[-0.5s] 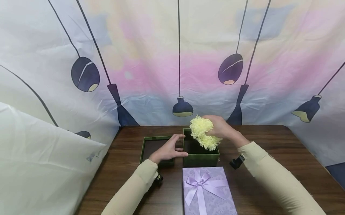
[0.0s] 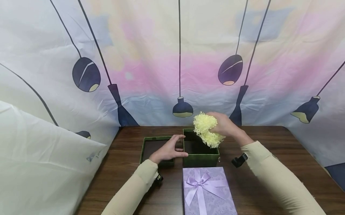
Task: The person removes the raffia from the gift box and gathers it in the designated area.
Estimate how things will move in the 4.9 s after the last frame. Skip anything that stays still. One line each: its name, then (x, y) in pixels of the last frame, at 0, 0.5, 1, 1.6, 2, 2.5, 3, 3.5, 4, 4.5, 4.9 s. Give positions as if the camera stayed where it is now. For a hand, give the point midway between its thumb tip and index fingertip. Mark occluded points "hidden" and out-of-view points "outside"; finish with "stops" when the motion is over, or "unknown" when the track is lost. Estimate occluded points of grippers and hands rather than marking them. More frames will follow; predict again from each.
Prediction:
bunch of yellow shredded raffia: (207, 130) (212, 127) (217, 127) (224, 131) (228, 134) (231, 138) (233, 141) (234, 142) (235, 144) stops
right hand: (203, 122) (209, 119) (214, 119) (221, 122) (225, 125) (226, 130) (227, 133) (228, 134) (229, 134) stops

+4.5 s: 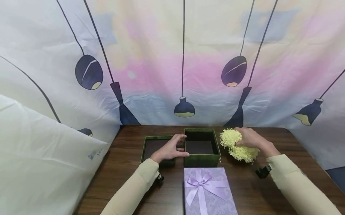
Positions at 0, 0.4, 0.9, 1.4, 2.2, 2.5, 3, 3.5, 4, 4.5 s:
bunch of yellow shredded raffia: (237, 146) (239, 148) (240, 147) (242, 151) (242, 153) (242, 155) (241, 156) (241, 156) (242, 156) (246, 157)
right hand: (232, 137) (232, 137) (232, 137) (233, 140) (232, 145) stops

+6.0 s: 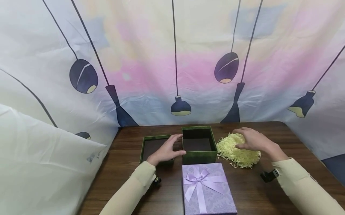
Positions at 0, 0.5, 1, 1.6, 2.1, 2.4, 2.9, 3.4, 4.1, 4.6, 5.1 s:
left hand: (180, 143) (177, 148) (178, 155) (181, 163) (181, 168) (181, 171) (181, 175) (182, 178) (180, 182) stops
right hand: (230, 140) (228, 140) (225, 143) (222, 153) (221, 158) (220, 161) (220, 164) (219, 168) (217, 171) stops

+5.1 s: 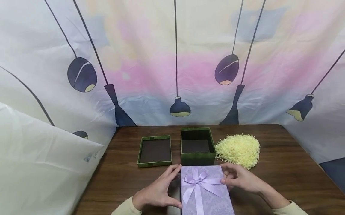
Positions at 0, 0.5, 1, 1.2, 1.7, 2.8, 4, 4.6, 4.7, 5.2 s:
purple gift box lid with ribbon bow: (206, 189) (206, 190) (206, 187) (206, 186) (203, 181) (196, 172) (193, 162) (191, 158) (191, 157) (188, 149)
left hand: (179, 185) (179, 185) (178, 182) (177, 180) (175, 175) (167, 168) (164, 161) (162, 159) (162, 158) (161, 152)
right hand: (215, 175) (215, 175) (216, 173) (216, 171) (215, 164) (209, 153) (208, 144) (207, 140) (207, 140) (205, 135)

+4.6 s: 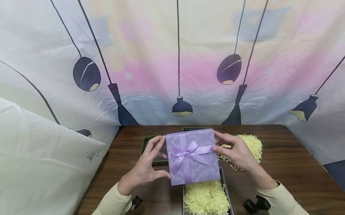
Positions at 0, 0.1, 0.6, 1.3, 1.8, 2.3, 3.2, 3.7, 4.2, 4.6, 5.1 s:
purple gift box lid with ribbon bow: (192, 157) (192, 156) (190, 149) (189, 142) (187, 138) (182, 142) (170, 143) (165, 145) (161, 146) (157, 150) (154, 154)
left hand: (164, 158) (164, 157) (162, 151) (162, 149) (160, 146) (154, 145) (142, 155) (138, 159) (132, 161) (128, 163) (125, 166)
right hand: (209, 140) (208, 139) (207, 134) (209, 131) (209, 133) (203, 140) (189, 151) (182, 154) (178, 155) (173, 159) (169, 164)

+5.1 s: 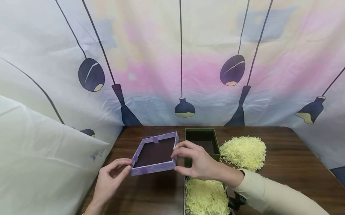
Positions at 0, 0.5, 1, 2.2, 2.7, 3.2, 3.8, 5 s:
purple gift box lid with ribbon bow: (155, 154) (151, 156) (149, 162) (145, 181) (143, 185) (144, 186) (146, 187) (149, 187)
left hand: (127, 166) (122, 168) (120, 173) (117, 189) (117, 192) (117, 193) (119, 194) (123, 195)
right hand: (170, 164) (164, 166) (160, 173) (156, 185) (155, 191) (157, 193) (160, 198) (165, 199)

